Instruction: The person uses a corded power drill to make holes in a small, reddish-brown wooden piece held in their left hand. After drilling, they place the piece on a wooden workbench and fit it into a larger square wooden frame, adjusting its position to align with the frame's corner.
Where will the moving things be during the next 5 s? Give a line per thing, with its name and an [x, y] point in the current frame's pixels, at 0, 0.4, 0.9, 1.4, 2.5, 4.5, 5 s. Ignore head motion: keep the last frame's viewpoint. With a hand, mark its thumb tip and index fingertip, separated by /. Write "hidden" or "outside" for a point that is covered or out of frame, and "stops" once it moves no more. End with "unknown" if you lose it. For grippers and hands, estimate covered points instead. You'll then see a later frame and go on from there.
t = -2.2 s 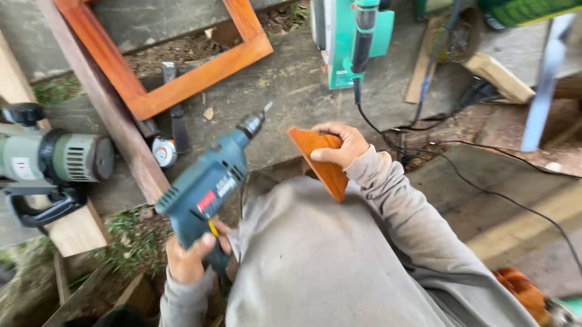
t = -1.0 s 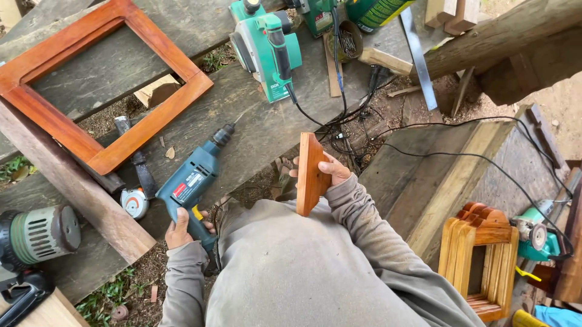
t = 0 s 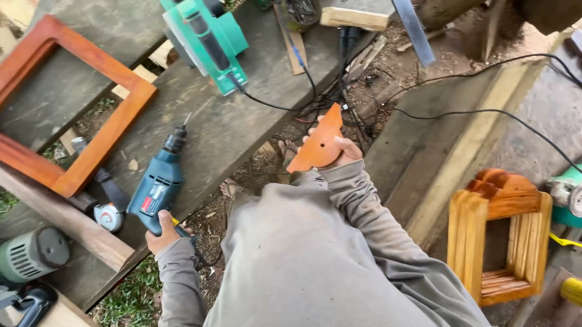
blue corded power drill: [157, 188] [155, 191] [159, 187] [376, 102] outside stops
small reddish-brown scalloped wooden piece: [320, 144] [321, 142] [346, 168] [369, 207] [535, 210] [302, 139] [304, 177]
left hand: [163, 210]/[167, 219] [158, 214]/[166, 221] [154, 218]/[160, 214] [344, 112]/[330, 120] [561, 119]/[551, 116] [306, 152]/[291, 136] [310, 190]/[294, 191]
right hand: [340, 142]/[321, 119] [319, 155]/[322, 122] [373, 149]/[354, 148] [394, 197]/[379, 193] [537, 218]/[523, 198] unknown

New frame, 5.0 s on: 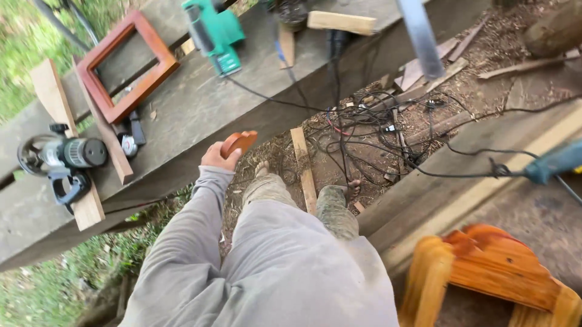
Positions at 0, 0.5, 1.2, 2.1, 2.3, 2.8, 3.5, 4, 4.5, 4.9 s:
small reddish-brown scalloped wooden piece: [238, 143] [210, 144] [219, 146] [214, 158] [216, 151] [195, 131] [172, 113] [140, 101] [185, 119] [198, 134]
reddish-brown square wooden frame: [127, 66] [127, 66] [127, 66] [127, 66] [127, 66] [127, 66] [145, 66] [86, 33] [124, 84] [139, 105]
yellow tin can of nails: hidden [408, 185] [198, 99] [219, 96] stops
left hand: [239, 153]/[227, 150] [189, 156]/[179, 153] [191, 158]/[178, 154] [170, 154]/[169, 151] [169, 149]/[170, 147] [143, 131]/[149, 131] [134, 100]/[131, 103] [91, 95]/[91, 96] [123, 126]/[115, 126] [132, 138]/[118, 132]

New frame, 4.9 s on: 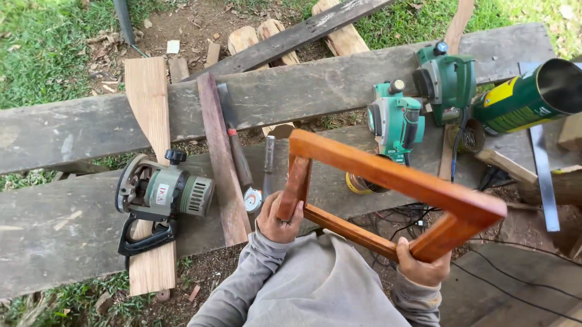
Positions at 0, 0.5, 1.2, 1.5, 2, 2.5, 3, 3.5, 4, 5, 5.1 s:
small reddish-brown scalloped wooden piece: [293, 188] [292, 200] [291, 170] [310, 172] [310, 172] [310, 172] [310, 172] [310, 172] [310, 172] [253, 174] [234, 186]
reddish-brown square wooden frame: [387, 198] [398, 206] [451, 219] [445, 221] [417, 218] [400, 238] [383, 241] [405, 240] [411, 214] [382, 204] [356, 199]
dark metal chisel: [268, 166] [268, 166] [268, 166] [282, 134] [113, 201] [94, 253] stops
grey-green router with black handle: [166, 190] [166, 190] [166, 190] [166, 190] [166, 190] [166, 190] [164, 188] [138, 196] stops
pale tapered wooden board: [151, 173] [151, 173] [151, 173] [151, 173] [151, 173] [151, 173] [161, 161] [151, 169] stops
long dark purplish-brown wooden strip: [221, 159] [221, 159] [221, 159] [221, 159] [221, 159] [221, 159] [221, 159] [221, 159] [229, 143] [195, 160] [195, 160]
left hand: [299, 203]/[287, 193] [302, 217]/[291, 204] [281, 165]/[268, 160] [281, 151]/[276, 146] [124, 226]/[104, 217] [116, 236]/[97, 223] [140, 216]/[134, 214] [104, 236]/[80, 231] [248, 222]/[229, 200] [267, 191]/[242, 174] [255, 202]/[215, 188]
right hand: [403, 238]/[422, 237] [400, 247]/[416, 242] [437, 273]/[450, 274] [438, 265]/[452, 264] [427, 254]/[436, 256] [394, 295]/[407, 294] [383, 300]/[393, 302] [402, 294]/[412, 295] [414, 269]/[423, 269] [406, 249]/[419, 244] [388, 239]/[399, 232]

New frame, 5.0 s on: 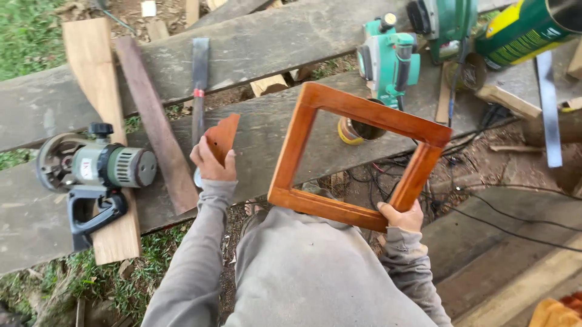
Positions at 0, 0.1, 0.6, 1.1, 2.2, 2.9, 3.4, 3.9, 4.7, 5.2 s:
small reddish-brown scalloped wooden piece: [222, 138] [203, 152] [189, 196] [231, 150] [256, 145] [250, 143] [253, 149] [255, 142] [262, 141] [261, 137]
reddish-brown square wooden frame: [357, 157] [331, 154] [274, 146] [292, 136] [277, 125] stops
left hand: [231, 153]/[200, 137] [217, 165]/[176, 154] [184, 204]/[180, 200] [236, 163]/[219, 154] [253, 168]/[240, 167] [229, 153]/[210, 134] [248, 176]/[237, 162] [251, 174]/[239, 165] [252, 174]/[240, 167] [254, 173]/[243, 168]
right hand: [384, 202]/[399, 195] [365, 193]/[378, 185] [313, 166]/[322, 157] [326, 160]/[346, 146] [241, 158]/[245, 125] [244, 155]/[251, 144] [236, 160]/[250, 131] [243, 159]/[231, 108] [249, 158]/[234, 110] [248, 156]/[234, 107]

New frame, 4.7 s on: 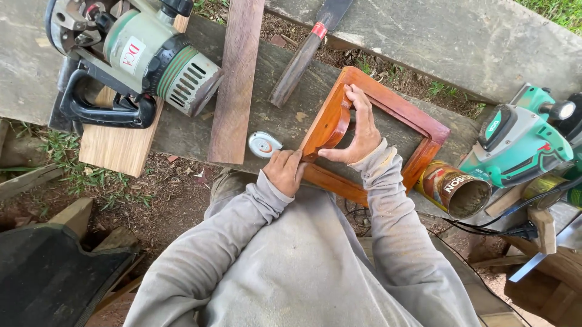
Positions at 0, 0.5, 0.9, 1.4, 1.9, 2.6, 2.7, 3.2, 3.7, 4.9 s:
small reddish-brown scalloped wooden piece: [329, 125] [332, 121] [338, 126] [339, 128] [339, 130] [341, 130] [340, 130] [333, 127] [334, 129] [335, 121]
small silver tape measure: [264, 144] [264, 144] [264, 144] [264, 144] [264, 144] [264, 144] [264, 144] [269, 142] [245, 140] [192, 110]
left hand: [303, 164]/[299, 151] [306, 165]/[301, 152] [315, 169]/[307, 154] [316, 169]/[308, 156] [316, 171]/[309, 157] [316, 170]/[308, 156] [316, 170]/[309, 157] [269, 162]/[276, 139] [244, 148]/[242, 121] [328, 130]/[312, 121]
right hand: [319, 153]/[350, 91] [320, 151]/[355, 89] [327, 157]/[361, 95] [327, 158]/[362, 96] [328, 159]/[362, 97] [328, 158]/[364, 97] [329, 159]/[365, 97] [318, 157]/[356, 96] [317, 158]/[356, 100] [319, 161]/[367, 103]

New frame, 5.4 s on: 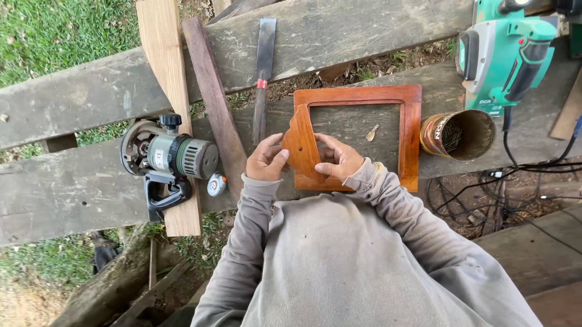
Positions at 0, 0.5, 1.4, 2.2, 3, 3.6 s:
small reddish-brown scalloped wooden piece: [301, 144] [293, 143] [305, 148] [311, 172] [352, 231] [363, 314]
left hand: [284, 153]/[280, 136] [297, 155]/[286, 154] [298, 162]/[296, 152] [189, 202]/[155, 198] [160, 189]/[155, 176] [249, 216]/[245, 194]
right hand: [317, 168]/[310, 137] [315, 164]/[312, 136] [314, 154]/[311, 142] [317, 181]/[315, 165] [359, 243]/[356, 221] [388, 324]/[365, 308]

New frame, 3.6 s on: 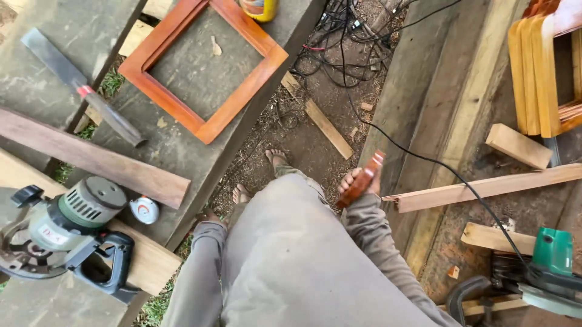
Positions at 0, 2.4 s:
small reddish-brown scalloped wooden piece: [361, 180] [323, 159]
left hand: [226, 217]/[206, 205] [228, 247]/[202, 223]
right hand: [382, 167]/[356, 174] [327, 137]/[303, 138]

